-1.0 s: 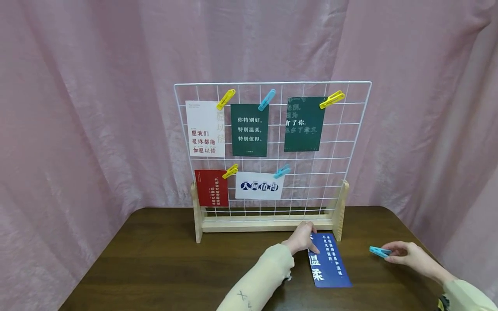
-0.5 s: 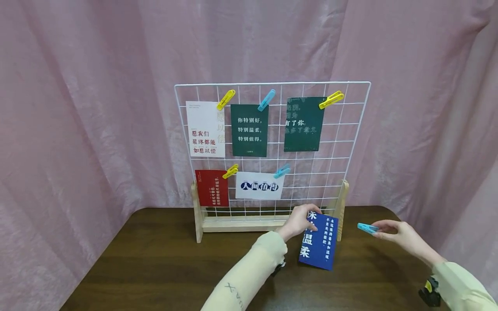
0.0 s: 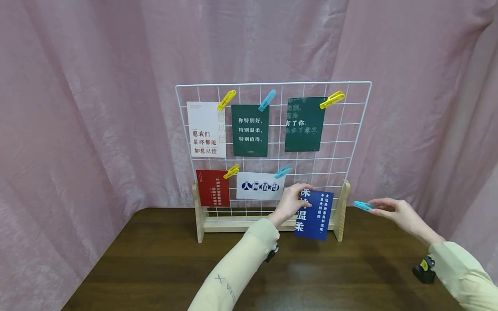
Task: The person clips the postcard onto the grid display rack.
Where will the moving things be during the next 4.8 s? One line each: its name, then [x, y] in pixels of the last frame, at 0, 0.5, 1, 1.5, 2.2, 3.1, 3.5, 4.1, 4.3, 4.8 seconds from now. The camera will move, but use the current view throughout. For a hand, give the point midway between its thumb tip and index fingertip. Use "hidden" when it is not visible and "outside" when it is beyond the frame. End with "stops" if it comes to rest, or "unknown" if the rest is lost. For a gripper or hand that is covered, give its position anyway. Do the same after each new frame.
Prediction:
dark blue postcard with white text: [314, 214] [312, 197] [316, 190] [316, 188] [317, 187] [315, 188] [315, 189] [315, 186] stops
light blue clothespin: [363, 206] [355, 189] [349, 178] [346, 172] [343, 170] [341, 172] [341, 172] [341, 169] [340, 170] [335, 171]
left hand: [311, 197] [307, 181] [311, 175] [311, 172] stops
right hand: [367, 207] [359, 189] [353, 176] [351, 170] [348, 167] [344, 170] [345, 171] [349, 165] [344, 166] [341, 168]

